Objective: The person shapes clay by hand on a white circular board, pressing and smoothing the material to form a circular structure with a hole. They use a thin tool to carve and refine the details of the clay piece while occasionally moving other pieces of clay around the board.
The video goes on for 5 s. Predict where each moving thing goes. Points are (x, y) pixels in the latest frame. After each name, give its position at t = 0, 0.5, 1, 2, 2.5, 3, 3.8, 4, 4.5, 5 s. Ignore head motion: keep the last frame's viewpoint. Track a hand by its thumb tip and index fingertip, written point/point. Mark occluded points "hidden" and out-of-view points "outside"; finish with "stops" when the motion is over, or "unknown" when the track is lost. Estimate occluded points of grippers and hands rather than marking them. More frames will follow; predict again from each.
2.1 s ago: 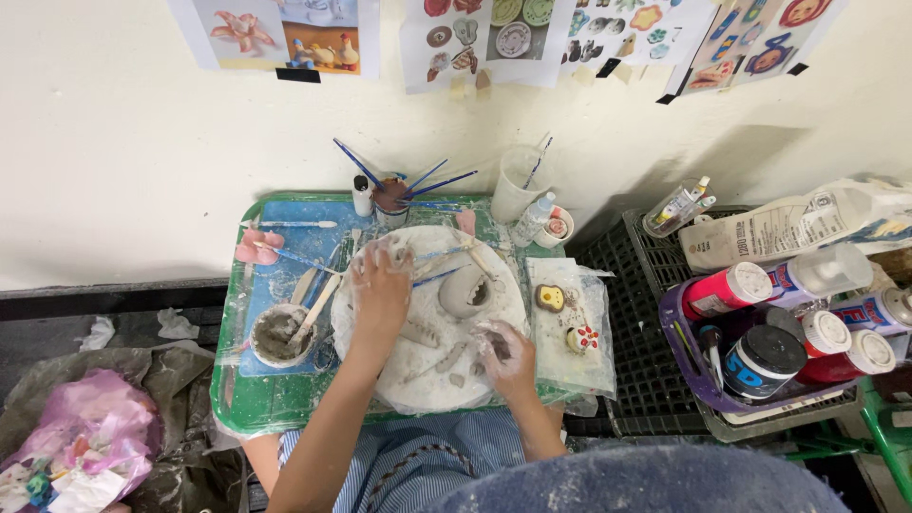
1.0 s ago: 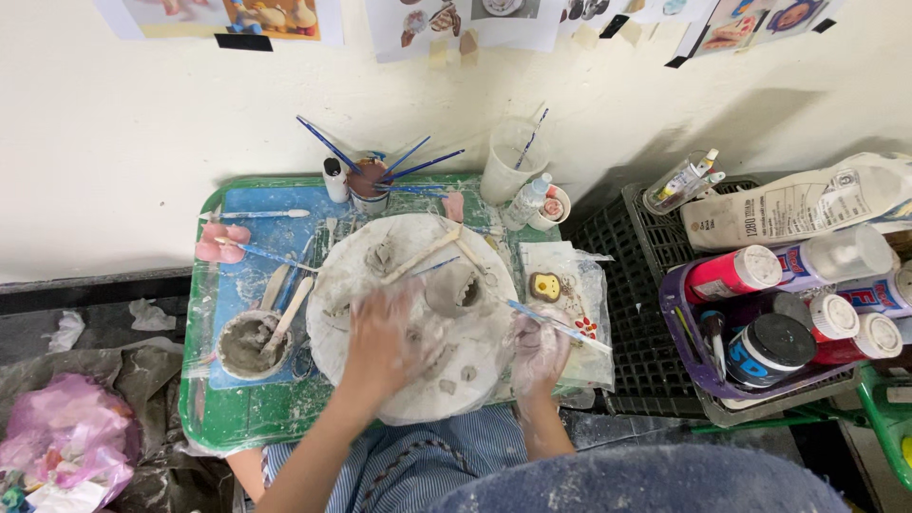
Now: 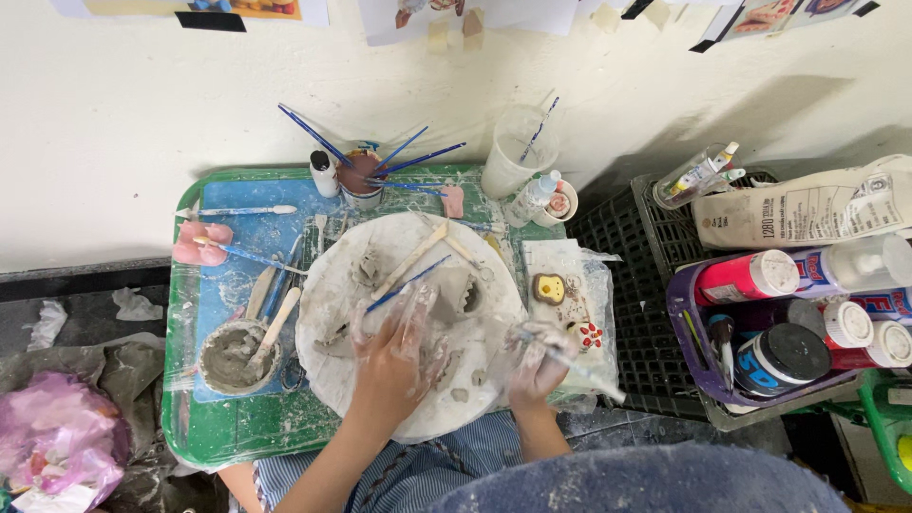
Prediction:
blue and white carving tool: (573, 365) (528, 383) (527, 379) (533, 374) (536, 371) (530, 373) (529, 368) (530, 368) (532, 361) (529, 359)
left hand: (446, 347)/(424, 294) (455, 332)/(431, 263) (456, 329)/(432, 263) stops
right hand: (529, 341)/(537, 333) (498, 356)/(503, 347) (496, 355)/(501, 345) (506, 352)/(511, 341) (506, 352)/(513, 340) (503, 349)/(505, 340) (498, 345)/(502, 336) (496, 344)/(499, 335) (499, 341)/(501, 329) (496, 339)/(496, 326)

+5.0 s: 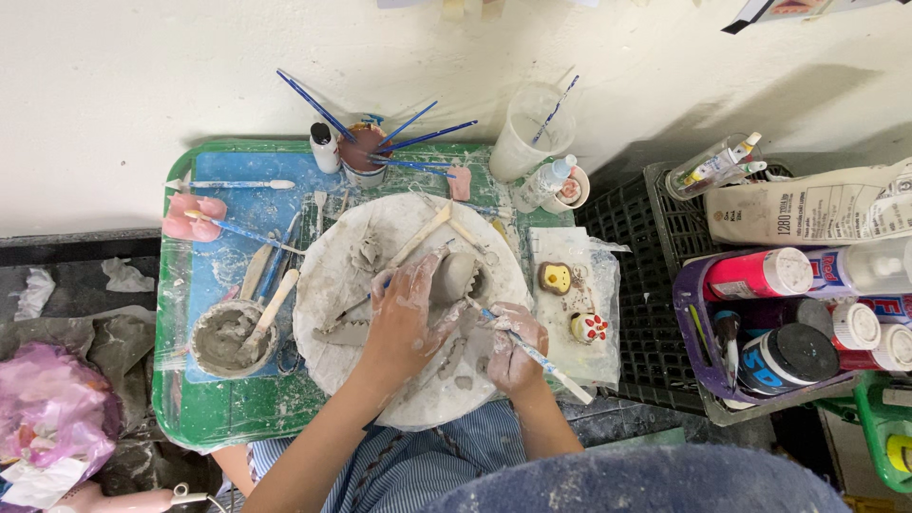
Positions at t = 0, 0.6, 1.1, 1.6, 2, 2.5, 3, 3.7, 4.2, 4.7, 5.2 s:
blue and white carving tool: (534, 353) (551, 355) (555, 342) (572, 348) (549, 356) (535, 331) (507, 315) stops
left hand: (459, 314)/(434, 255) (458, 323)/(435, 253) (457, 350)/(464, 321) (407, 334)/(404, 306) (416, 351)/(426, 303) (407, 340)/(404, 307) (409, 349)/(401, 309) (411, 348)/(403, 305) (413, 345)/(406, 306) stops
right hand: (500, 331)/(501, 318) (520, 339)/(523, 326) (530, 337)/(526, 329) (545, 330)/(543, 314) (532, 321)/(529, 309) (507, 307)/(523, 294) (483, 286)/(500, 274) (480, 291)/(496, 278) (480, 291)/(495, 275) (478, 293)/(500, 273) (476, 309)/(492, 284)

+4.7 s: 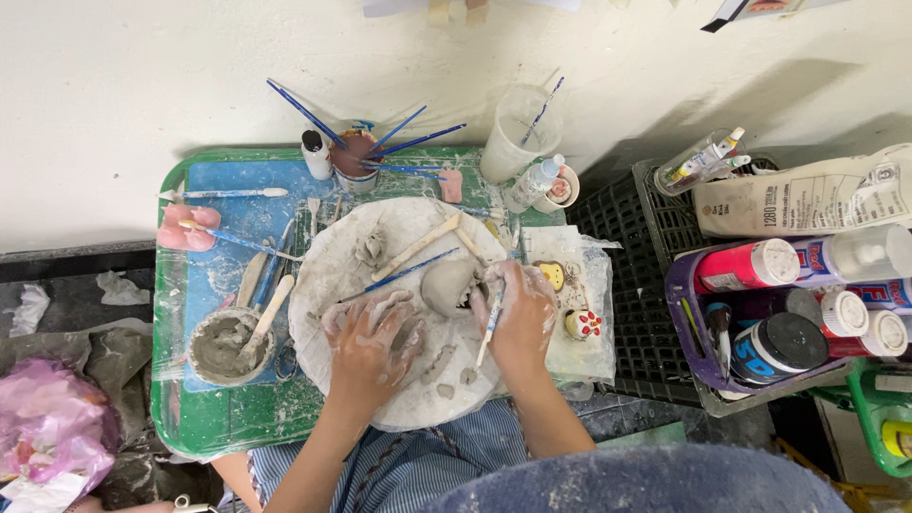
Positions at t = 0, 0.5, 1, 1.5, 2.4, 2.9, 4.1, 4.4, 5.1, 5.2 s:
blue and white carving tool: (493, 312) (499, 315) (484, 363) (496, 320) (514, 338) (493, 379) (501, 320) (499, 314) (466, 389) (459, 385)
left hand: (411, 351)/(405, 308) (413, 351)/(407, 309) (431, 377)/(438, 344) (382, 316)/(376, 282) (419, 345)/(411, 303) (420, 341)/(416, 325) (397, 316)/(392, 277) (394, 314)/(389, 274) (377, 339)/(384, 305) (397, 350)/(399, 319)
right hand: (473, 292)/(494, 272) (471, 308)/(485, 283) (454, 358)/(466, 343) (472, 295)/(492, 283) (485, 314)/(498, 304) (459, 344)/(480, 338) (479, 300)/(494, 279) (482, 292)/(495, 272) (447, 346)/(461, 350) (429, 350)/(450, 349)

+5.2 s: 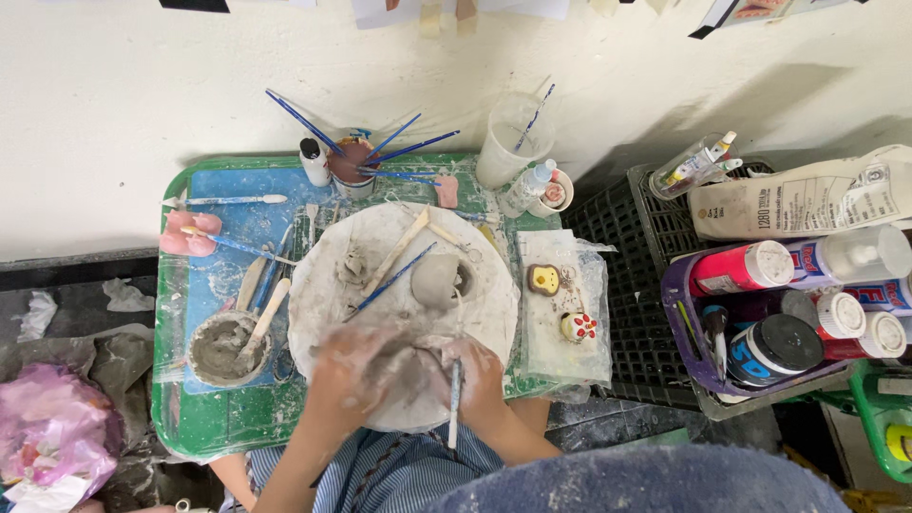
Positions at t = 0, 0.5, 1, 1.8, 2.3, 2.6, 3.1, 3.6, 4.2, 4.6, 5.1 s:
blue and white carving tool: (456, 390) (497, 313) (497, 314) (499, 317) (513, 339) (507, 346) (491, 324) (510, 348) (478, 373) (476, 379) (477, 383)
left hand: (394, 355)/(396, 325) (425, 333)/(411, 275) (420, 331)/(411, 275) (416, 327)/(410, 278) (414, 341)/(413, 297) (420, 357)/(420, 318) (416, 353)/(418, 309) (414, 349)/(410, 306) (456, 307)/(422, 246) (446, 317)/(420, 257) (457, 320)/(428, 256)
right hand: (426, 356)/(447, 355) (473, 291)/(489, 281) (470, 294)/(485, 280) (471, 300)/(493, 274) (484, 324)/(502, 305) (475, 321)/(492, 314) (462, 310)/(484, 283) (480, 320)/(502, 314) (453, 351)/(473, 340) (449, 356)/(465, 344) (442, 368)/(469, 355)

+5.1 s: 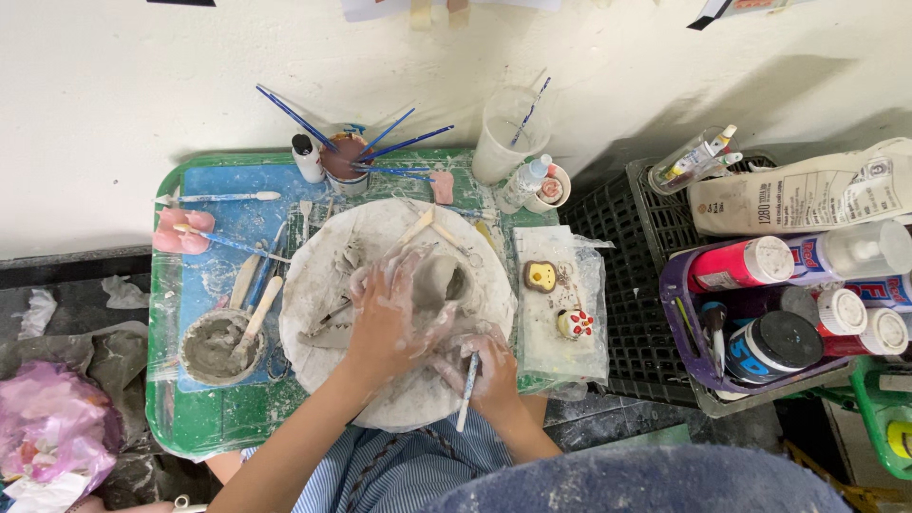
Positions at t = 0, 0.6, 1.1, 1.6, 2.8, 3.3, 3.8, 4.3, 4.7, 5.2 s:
blue and white carving tool: (470, 376) (488, 337) (486, 322) (476, 338) (489, 335) (492, 341) (494, 293) (482, 280) (488, 288) (512, 316)
hollow round clay piece with toothed opening: (440, 281) (437, 279) (434, 277) (433, 277) (434, 277) (432, 278) (436, 284) (435, 285) (439, 289) (439, 306)
left hand: (449, 313)/(419, 249) (424, 346)/(406, 294) (427, 356)/(410, 304) (427, 355)/(415, 304) (431, 350)/(421, 305) (435, 353)/(426, 306) (416, 351)/(399, 309) (415, 348)/(397, 309) (402, 345)/(385, 300) (404, 348)/(384, 305)
right hand: (436, 362)/(463, 348) (456, 315)/(496, 307) (443, 304)/(485, 292) (443, 319)/(477, 314) (466, 313)/(491, 296) (467, 313)/(488, 320) (465, 284)/(495, 263) (459, 278)/(478, 254) (466, 280)/(485, 260) (482, 306)/(509, 294)

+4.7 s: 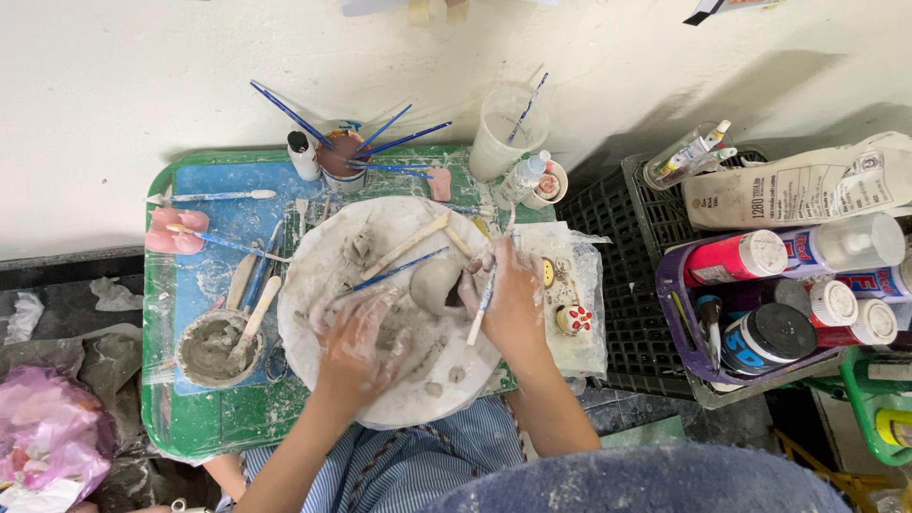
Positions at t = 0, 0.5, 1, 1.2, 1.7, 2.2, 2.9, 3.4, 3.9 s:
blue and white carving tool: (489, 285) (513, 312) (519, 323) (520, 344) (517, 356) (513, 361) (509, 349) (571, 348) (404, 391)
hollow round clay piece with toothed opening: (439, 286) (440, 303) (440, 303) (440, 303) (431, 323) (433, 329) stops
left hand: (403, 343)/(385, 298) (405, 346)/(385, 303) (434, 356)/(425, 335) (434, 357)/(428, 332) (453, 355)/(436, 324) (448, 355)/(436, 325) (339, 325)/(331, 300) (330, 328)/(327, 293) (355, 388)/(346, 344)
right hand: (467, 277)/(486, 257) (483, 303)/(510, 291) (490, 300)/(514, 298) (493, 313)/(513, 321) (495, 327)/(507, 333) (491, 336)/(501, 338) (492, 321)/(503, 321) (533, 328)/(523, 321) (413, 379)/(395, 362)

